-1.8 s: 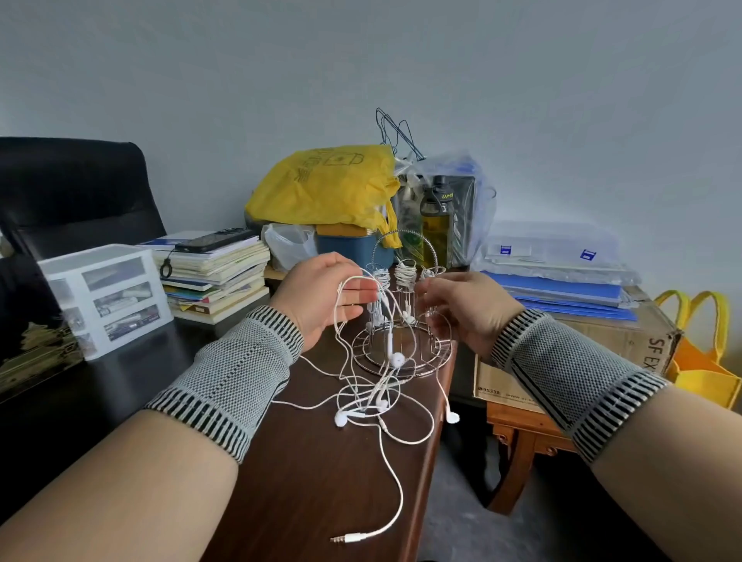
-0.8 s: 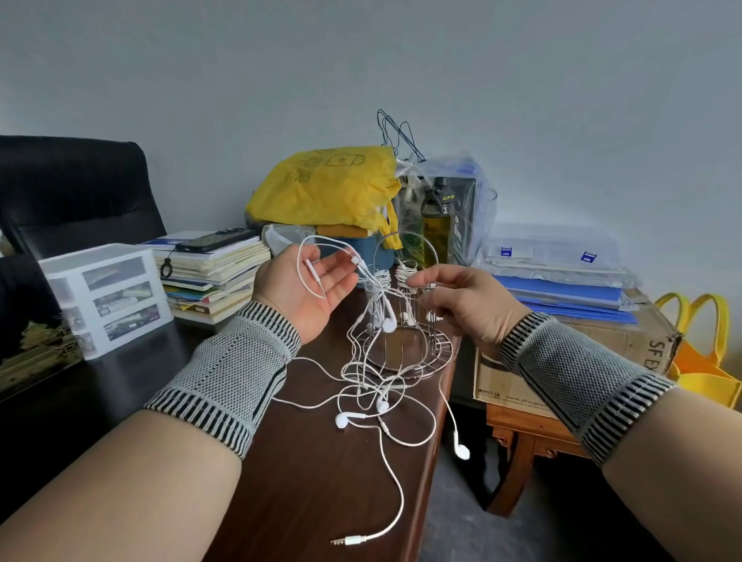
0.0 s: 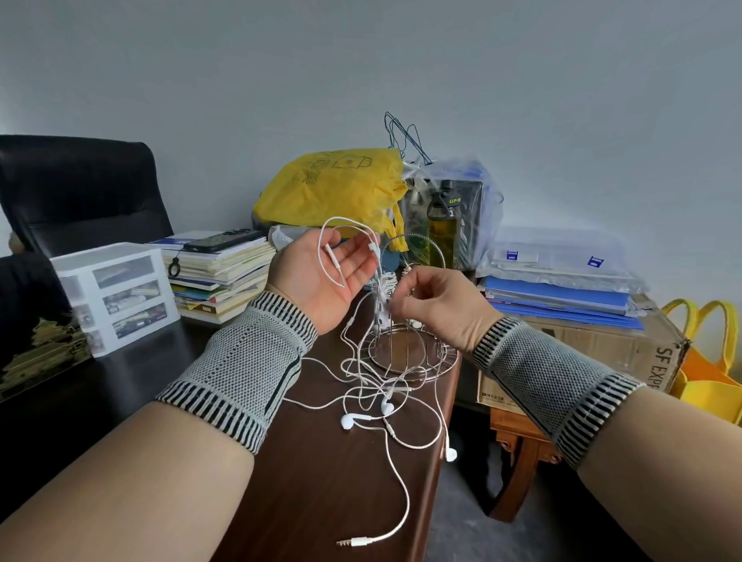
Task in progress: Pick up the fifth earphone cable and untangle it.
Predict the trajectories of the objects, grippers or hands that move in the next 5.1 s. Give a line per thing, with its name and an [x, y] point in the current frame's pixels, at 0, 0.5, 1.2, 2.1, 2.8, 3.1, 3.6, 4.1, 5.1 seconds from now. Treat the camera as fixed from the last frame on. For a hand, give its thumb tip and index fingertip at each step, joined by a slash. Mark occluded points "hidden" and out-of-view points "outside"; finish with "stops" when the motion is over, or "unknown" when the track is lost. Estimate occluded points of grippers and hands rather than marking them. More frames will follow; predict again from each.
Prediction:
white wired earphones: [378, 311] [380, 306] [379, 315] [360, 323] [389, 325] [374, 316] [356, 296] [351, 300] [354, 330]
left hand: [341, 230]/[343, 235] [325, 249]/[330, 246] [390, 295]/[396, 307] [185, 301]/[222, 303] [389, 270]/[392, 286] [345, 265]/[344, 261] [274, 278]/[277, 272] [235, 298]/[251, 285] [390, 273]/[390, 290]
right hand: [384, 306]/[394, 304] [422, 276]/[423, 292] [423, 242]/[439, 266] [462, 234]/[464, 260] [424, 245]/[440, 265] [462, 246]/[475, 264] [516, 236]/[512, 254] [502, 236]/[501, 253] [417, 262]/[430, 281]

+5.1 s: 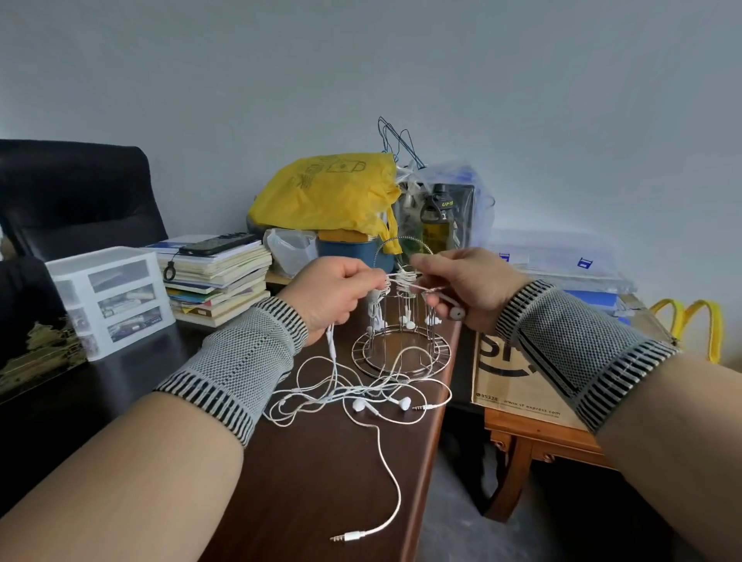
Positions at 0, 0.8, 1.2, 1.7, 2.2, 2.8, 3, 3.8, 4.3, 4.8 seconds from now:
white wired earphones: [348, 330] [354, 293] [364, 310] [362, 315] [356, 326] [353, 366] [352, 370] [354, 380] [346, 367] [361, 360]
left hand: [383, 275]/[382, 291] [353, 284]/[351, 293] [369, 300]/[367, 314] [362, 303]/[366, 318] [357, 321]/[370, 332] [365, 329]/[375, 330] [357, 319]/[366, 322] [367, 332]/[372, 350] [343, 338]/[348, 354] [347, 313]/[339, 296]
right hand: [409, 264]/[421, 282] [401, 259]/[392, 259] [408, 266]/[405, 270] [405, 274]/[386, 273] [387, 278]/[388, 288] [363, 378]/[367, 365] [373, 387]/[380, 391] [367, 314]/[368, 341] [400, 307]/[396, 319] [377, 316]/[372, 319]

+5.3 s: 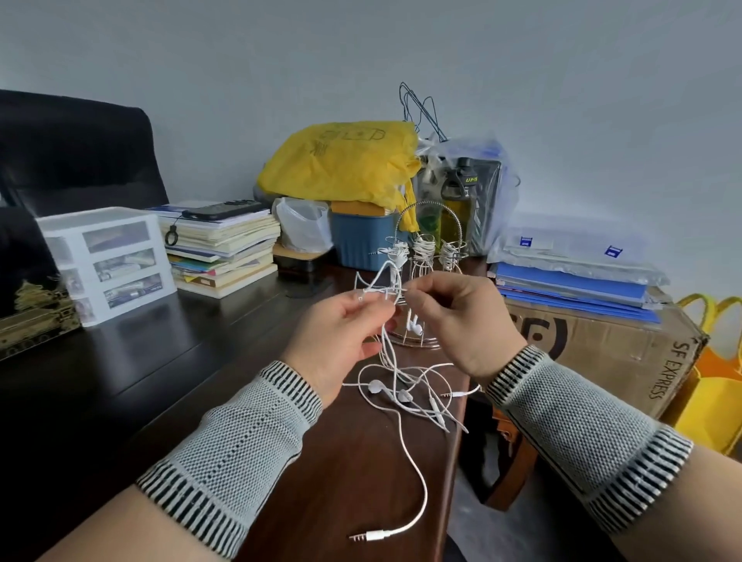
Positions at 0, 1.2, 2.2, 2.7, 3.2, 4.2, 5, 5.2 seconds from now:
white wired earphones: [386, 336] [373, 332] [377, 313] [391, 334] [377, 340] stops
left hand: [391, 302]/[398, 300] [322, 290]/[324, 262] [281, 283]/[286, 280] [375, 293]/[363, 265] [371, 288]/[374, 299] [357, 290]/[356, 306] [368, 291]/[362, 302] [370, 293]/[366, 306]
right hand: [405, 291]/[398, 299] [425, 267]/[425, 285] [425, 265]/[425, 284] [409, 278]/[408, 294] [396, 300]/[402, 316] [409, 300]/[413, 310] [400, 295]/[405, 276] [387, 297]/[383, 296]

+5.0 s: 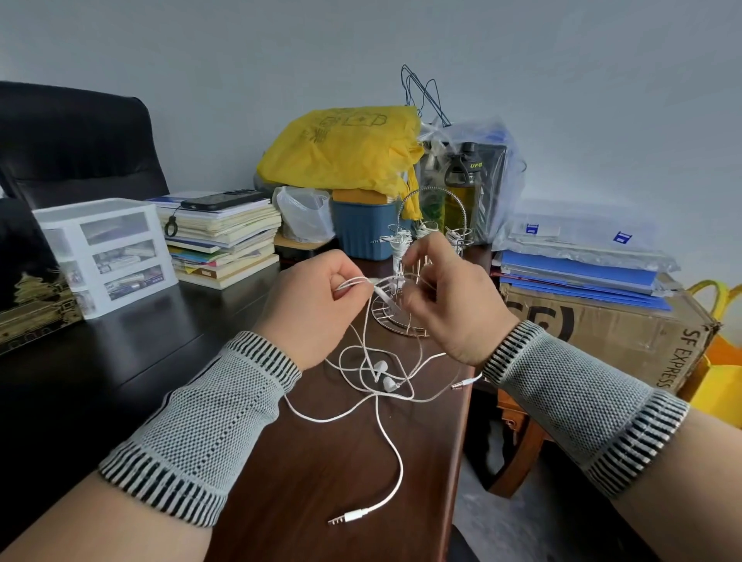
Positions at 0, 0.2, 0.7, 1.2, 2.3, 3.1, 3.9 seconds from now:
white wired earphones: [377, 324] [376, 325] [372, 327] [351, 309] [370, 353] [363, 336] [361, 329]
left hand: [369, 279]/[363, 290] [371, 282]/[367, 295] [363, 269]/[370, 284] [256, 267]/[264, 267] [362, 319]/[365, 337] [349, 277]/[357, 289] [327, 275]/[320, 279]
right hand: [402, 283]/[407, 264] [389, 285]/[384, 285] [389, 289]/[391, 298] [400, 288]/[402, 298] [385, 318]/[389, 324] [381, 317]/[389, 324] [384, 321]/[399, 326]

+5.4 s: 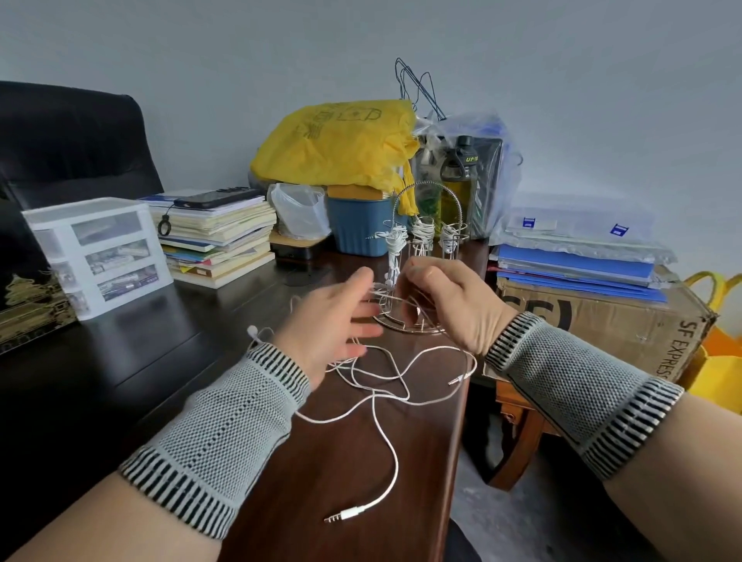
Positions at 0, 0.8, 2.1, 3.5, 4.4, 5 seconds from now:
white wired earphones: [377, 330] [374, 322] [363, 308] [377, 328] [377, 322] [376, 321]
left hand: [369, 266]/[379, 288] [334, 275]/[345, 261] [305, 264]/[311, 225] [371, 302]/[381, 308] [334, 245]/[336, 281] [384, 318]/[388, 306]
right hand: [407, 266]/[398, 301] [419, 307]/[386, 288] [412, 303]/[419, 305] [398, 283]/[399, 299] [404, 279]/[406, 308] [400, 282]/[395, 304]

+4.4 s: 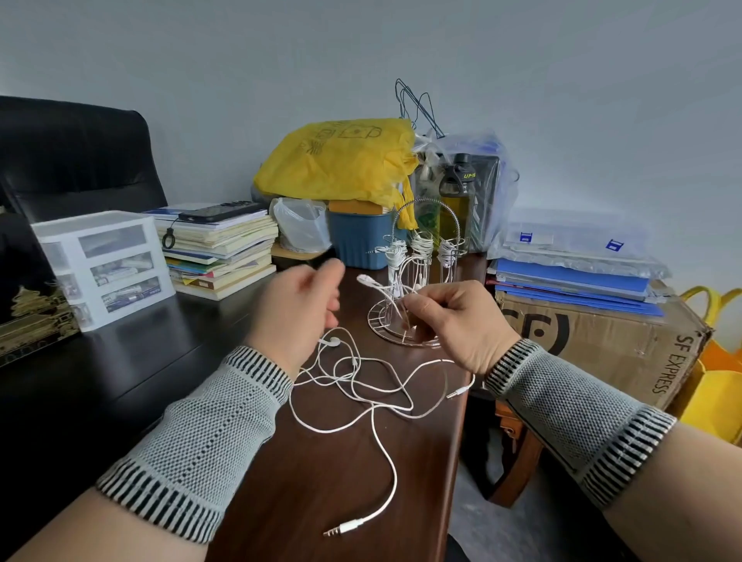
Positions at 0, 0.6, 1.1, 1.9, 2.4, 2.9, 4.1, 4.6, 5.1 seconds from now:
white wired earphones: [377, 336] [376, 335] [372, 333] [340, 327] [358, 345] [370, 364] [384, 338] [349, 296] [392, 330]
left hand: [335, 260]/[337, 295] [383, 331]/[388, 320] [374, 324]/[375, 304] [269, 303]/[291, 308] [354, 319]/[354, 337] [380, 343]/[369, 372] [416, 283]/[421, 320] [330, 236]/[327, 254] [419, 284]/[415, 299]
right hand: [403, 294]/[405, 322] [399, 297]/[394, 318] [386, 315]/[386, 326] [406, 290]/[416, 315] [399, 317]/[414, 325] [381, 352]/[366, 323] [457, 301]/[433, 250] [467, 270]/[478, 300] [457, 286]/[422, 266]

